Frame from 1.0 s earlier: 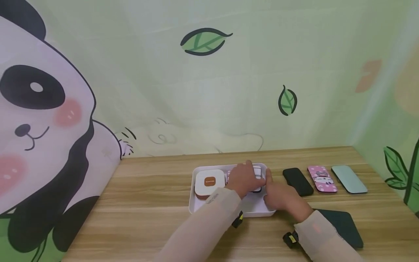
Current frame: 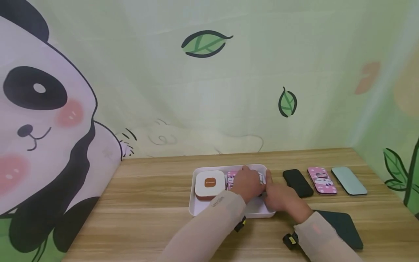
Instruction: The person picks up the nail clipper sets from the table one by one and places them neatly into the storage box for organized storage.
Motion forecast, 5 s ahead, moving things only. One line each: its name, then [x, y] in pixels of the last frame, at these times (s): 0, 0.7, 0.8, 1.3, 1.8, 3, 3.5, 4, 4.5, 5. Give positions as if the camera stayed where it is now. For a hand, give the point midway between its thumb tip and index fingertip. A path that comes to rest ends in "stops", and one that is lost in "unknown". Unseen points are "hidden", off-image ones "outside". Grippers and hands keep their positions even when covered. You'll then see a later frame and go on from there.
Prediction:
left hand: [252, 180] [250, 186] [250, 187] [248, 186] [248, 185] [246, 183] [238, 178] [226, 175] [216, 172] [209, 174]

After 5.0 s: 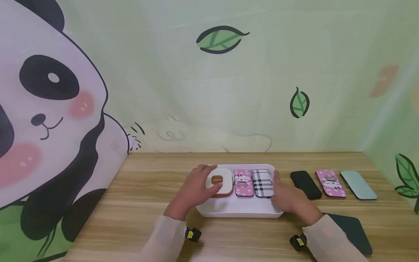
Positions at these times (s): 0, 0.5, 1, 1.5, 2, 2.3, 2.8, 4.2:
left hand: [217, 171] [213, 167] [218, 164] [222, 166] [221, 167] [221, 168] [221, 173] [207, 160]
right hand: [267, 179] [267, 179] [267, 178] [267, 176] [260, 166] [259, 162] [261, 172] [259, 171]

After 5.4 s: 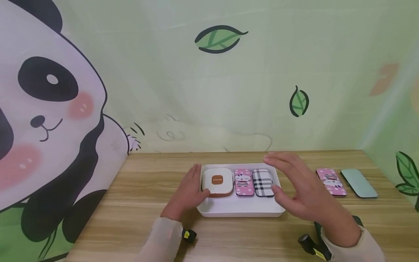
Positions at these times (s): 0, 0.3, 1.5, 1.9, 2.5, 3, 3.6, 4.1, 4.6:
large dark green case: [355, 221] [355, 221] [355, 221] [355, 221] [355, 221] [355, 221] [355, 221] [335, 233] [336, 234]
right hand: [262, 170] [261, 170] [262, 165] [278, 157] [294, 161] [305, 176] [311, 204] [317, 221] [317, 223]

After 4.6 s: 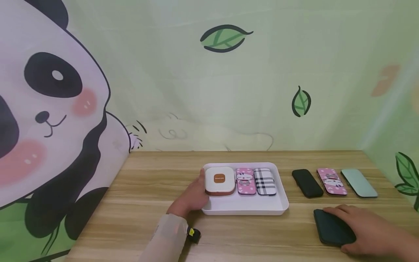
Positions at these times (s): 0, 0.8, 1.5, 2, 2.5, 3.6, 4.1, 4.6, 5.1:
large dark green case: [342, 229] [326, 204] [288, 186] [263, 179] [247, 173] [224, 177] stops
right hand: [318, 222] [306, 200] [275, 183] [253, 176] [237, 172] [216, 175] [212, 175] [212, 172] [232, 161]

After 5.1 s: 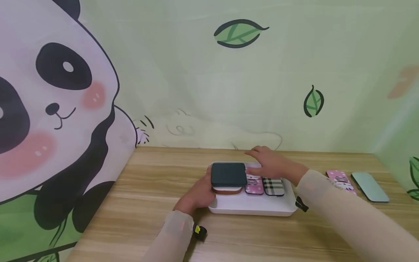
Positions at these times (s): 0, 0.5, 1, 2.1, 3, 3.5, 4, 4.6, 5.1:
small black case: [316, 187] [316, 187] [316, 187] [318, 185] [304, 169] [284, 167] [265, 173] [258, 177] [257, 178]
right hand: [240, 160] [254, 160] [273, 162] [298, 175] [287, 160] [271, 159] [255, 165] [248, 170] [249, 170]

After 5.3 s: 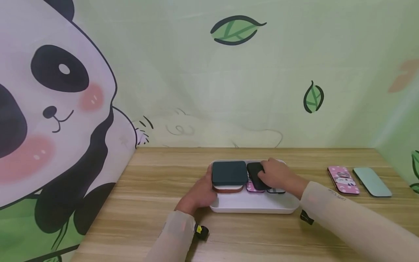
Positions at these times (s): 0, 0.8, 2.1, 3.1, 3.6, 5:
pink cartoon case: [343, 180] [343, 180] [343, 180] [345, 180] [344, 180] [325, 167]
right hand: [254, 166] [253, 176] [280, 161] [324, 167] [324, 169] [306, 157]

